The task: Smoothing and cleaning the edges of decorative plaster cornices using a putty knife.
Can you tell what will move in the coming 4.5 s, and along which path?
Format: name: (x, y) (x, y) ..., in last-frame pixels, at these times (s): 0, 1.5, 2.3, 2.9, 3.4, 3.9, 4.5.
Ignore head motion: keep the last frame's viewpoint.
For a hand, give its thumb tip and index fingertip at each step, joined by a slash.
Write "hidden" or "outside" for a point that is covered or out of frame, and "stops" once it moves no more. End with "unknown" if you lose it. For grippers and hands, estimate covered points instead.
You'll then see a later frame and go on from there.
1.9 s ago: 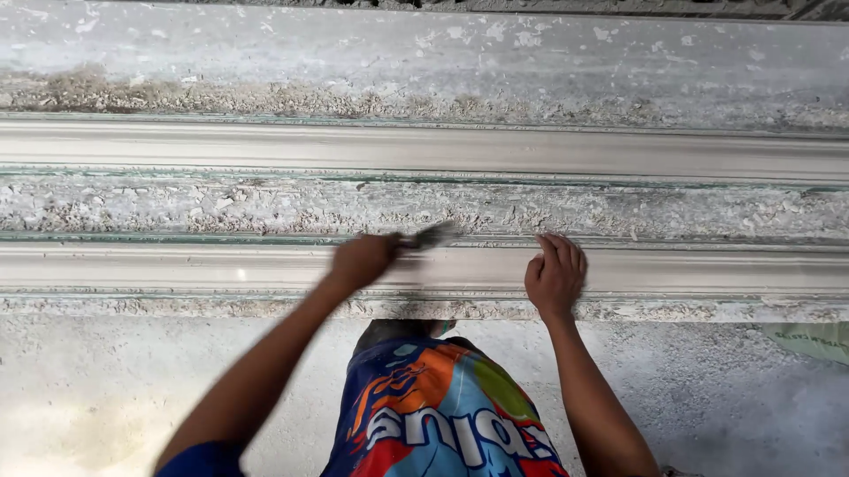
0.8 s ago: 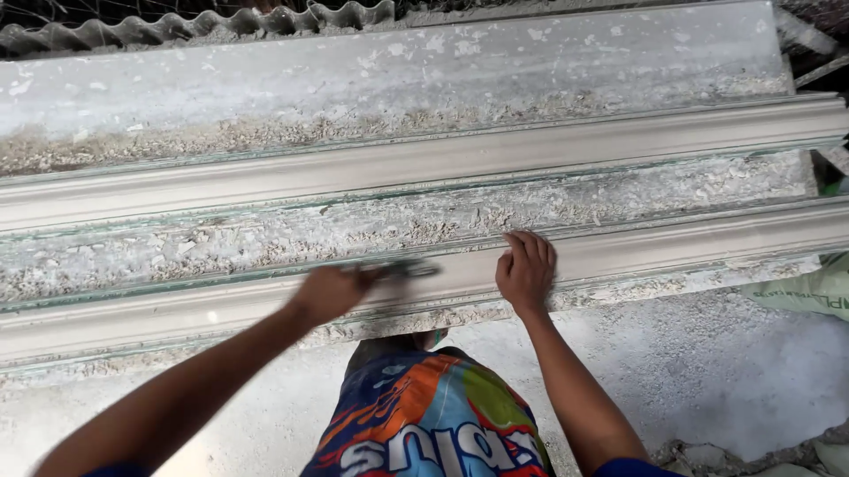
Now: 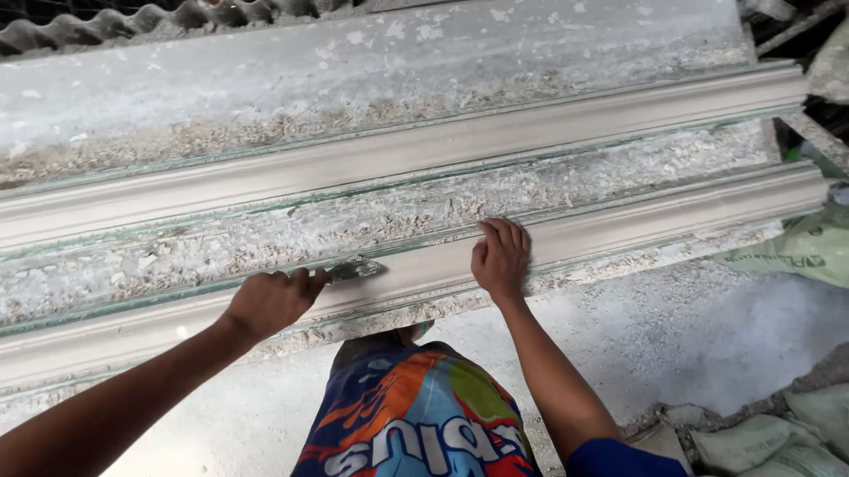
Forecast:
metal putty knife: (348, 270) (419, 260) (444, 258) (384, 251) (469, 238) (310, 268) (512, 222)
left hand: (306, 285)/(327, 274) (385, 273)/(401, 263) (416, 268)/(424, 265) (355, 271)/(356, 267) (443, 261)/(442, 250) (280, 289)/(283, 276) (493, 248)/(486, 238)
right hand: (484, 238)/(477, 224) (537, 234)/(535, 217) (542, 234)/(537, 216) (547, 235)/(548, 215) (543, 235)/(543, 215) (537, 247)/(541, 225) (565, 243)/(570, 217)

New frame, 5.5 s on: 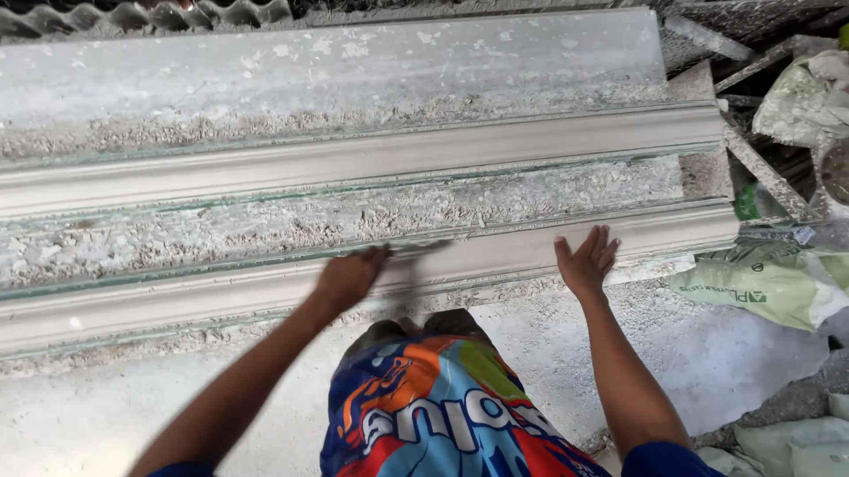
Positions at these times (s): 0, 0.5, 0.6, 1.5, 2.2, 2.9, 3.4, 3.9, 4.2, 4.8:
metal putty knife: (411, 249) (415, 250) (390, 256) (450, 247) (460, 246) (371, 247) (264, 251) (484, 240) (430, 248) (408, 271)
left hand: (372, 270)/(386, 252) (378, 257)/(395, 247) (354, 261)/(373, 251) (411, 257)/(423, 254) (426, 255)/(434, 253) (350, 258)/(347, 254) (244, 267)/(245, 255) (463, 252)/(461, 244) (409, 266)/(417, 251) (367, 286)/(398, 273)

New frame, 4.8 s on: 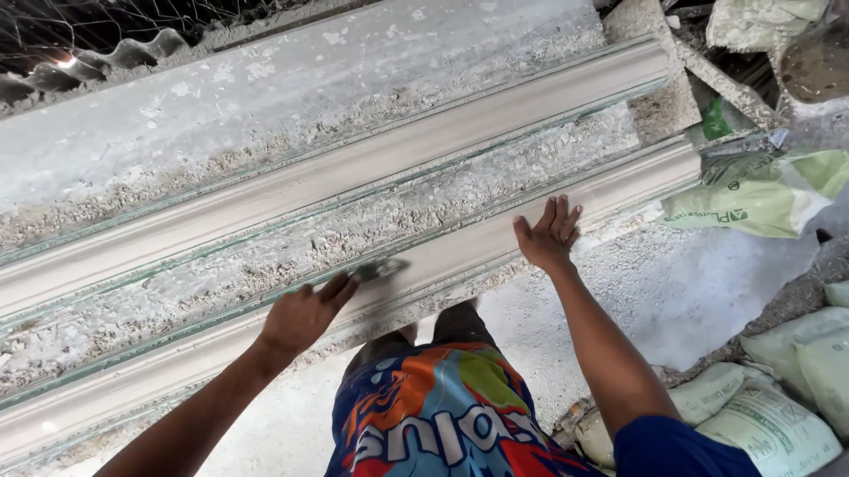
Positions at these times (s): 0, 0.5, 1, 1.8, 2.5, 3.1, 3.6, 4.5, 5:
metal putty knife: (370, 272) (440, 250) (468, 243) (504, 223) (508, 218) (508, 219) (456, 221) (566, 195) (568, 204)
left hand: (332, 296)/(360, 276) (409, 271)/(433, 257) (439, 263)/(461, 248) (467, 241)/(487, 230) (481, 237)/(498, 228) (488, 235)/(509, 220) (445, 237)/(449, 222) (541, 220)/(547, 203) (542, 225)/(545, 216)
right hand: (518, 213)/(554, 196) (530, 216)/(564, 198) (580, 219)/(595, 181) (569, 218)/(585, 177) (572, 217)/(585, 178) (571, 219)/(584, 179) (571, 217)/(585, 177) (590, 220)/(603, 182) (579, 231)/(592, 193)

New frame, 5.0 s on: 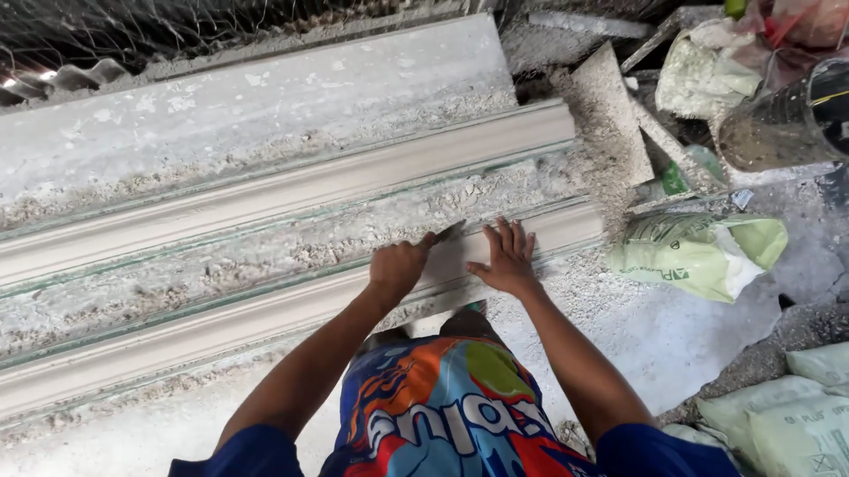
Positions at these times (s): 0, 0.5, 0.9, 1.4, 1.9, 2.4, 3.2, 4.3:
metal putty knife: (444, 233) (398, 243) (394, 250) (403, 257) (413, 264) (471, 243) (455, 255) (449, 263)
left hand: (413, 253)/(424, 243) (372, 255)/(384, 243) (376, 262)/(383, 247) (442, 248)/(436, 254) (393, 282)/(398, 268) (446, 255)/(435, 256) (436, 273)/(446, 260) (429, 271)/(435, 262)
right hand: (466, 260)/(486, 223) (488, 245)/(505, 217) (544, 217)/(568, 210) (554, 227)/(576, 214) (561, 226)/(583, 211) (560, 227)/(581, 212) (559, 230)/(579, 215) (564, 237)/(583, 223)

